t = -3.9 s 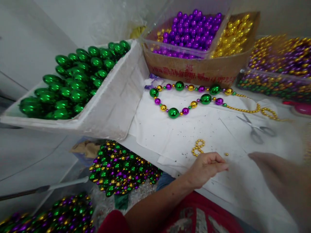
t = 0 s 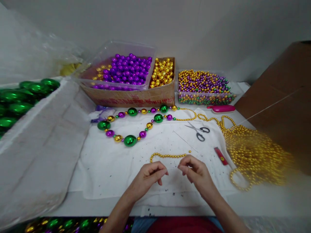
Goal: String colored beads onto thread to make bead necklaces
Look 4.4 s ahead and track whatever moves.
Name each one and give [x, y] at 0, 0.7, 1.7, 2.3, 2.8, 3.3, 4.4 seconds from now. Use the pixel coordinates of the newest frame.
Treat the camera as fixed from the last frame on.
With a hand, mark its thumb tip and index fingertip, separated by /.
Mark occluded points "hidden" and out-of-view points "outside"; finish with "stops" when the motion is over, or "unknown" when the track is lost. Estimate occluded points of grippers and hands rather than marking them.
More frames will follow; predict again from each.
black-handled scissors: [198, 131] [198, 131] [222, 127] [204, 179] [205, 142] [198, 133] [198, 131]
left hand: [166, 170]/[167, 176] [184, 163]/[184, 168] [181, 162]/[182, 165] [192, 166]/[192, 170] [186, 167]/[185, 172] [187, 177]/[186, 180] [189, 173]/[187, 179]
right hand: [180, 167]/[183, 170] [191, 150]/[189, 155] [217, 136]/[213, 126] [207, 188]/[200, 184] [205, 147]/[203, 141] [199, 135]/[198, 131] [233, 172]/[224, 167]

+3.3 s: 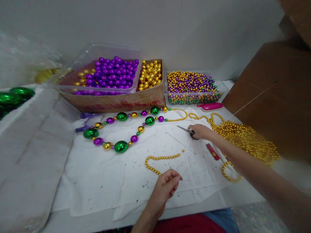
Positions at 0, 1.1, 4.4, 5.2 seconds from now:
right hand: [191, 134]/[190, 131] [224, 167]/[216, 163] unknown

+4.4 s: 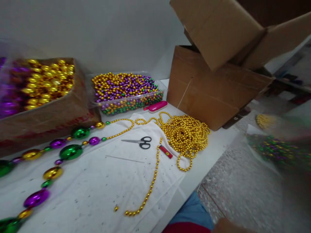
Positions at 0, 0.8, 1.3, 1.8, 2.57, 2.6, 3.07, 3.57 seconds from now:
long thin needle: [125, 159] [114, 164] [144, 178] [143, 193] [145, 187] [145, 187] [144, 188] [144, 190]

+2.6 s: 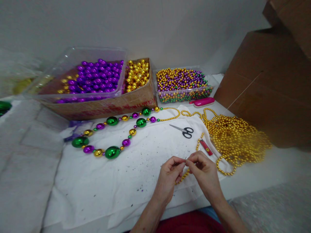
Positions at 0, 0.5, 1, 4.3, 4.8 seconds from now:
right hand: [188, 161]/[188, 166] [187, 161]/[188, 167] [187, 162]/[187, 167] [186, 81]/[187, 80] [187, 79]/[186, 80]

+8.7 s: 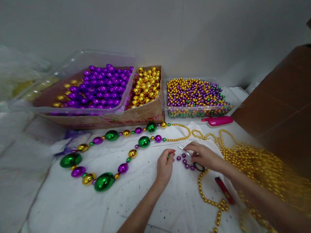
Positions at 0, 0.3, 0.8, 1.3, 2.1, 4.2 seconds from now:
right hand: [194, 159]/[185, 151] [212, 113]/[211, 112] [198, 96]/[198, 95] [189, 100]/[189, 98] [200, 90]/[199, 91] [187, 95]/[188, 95]

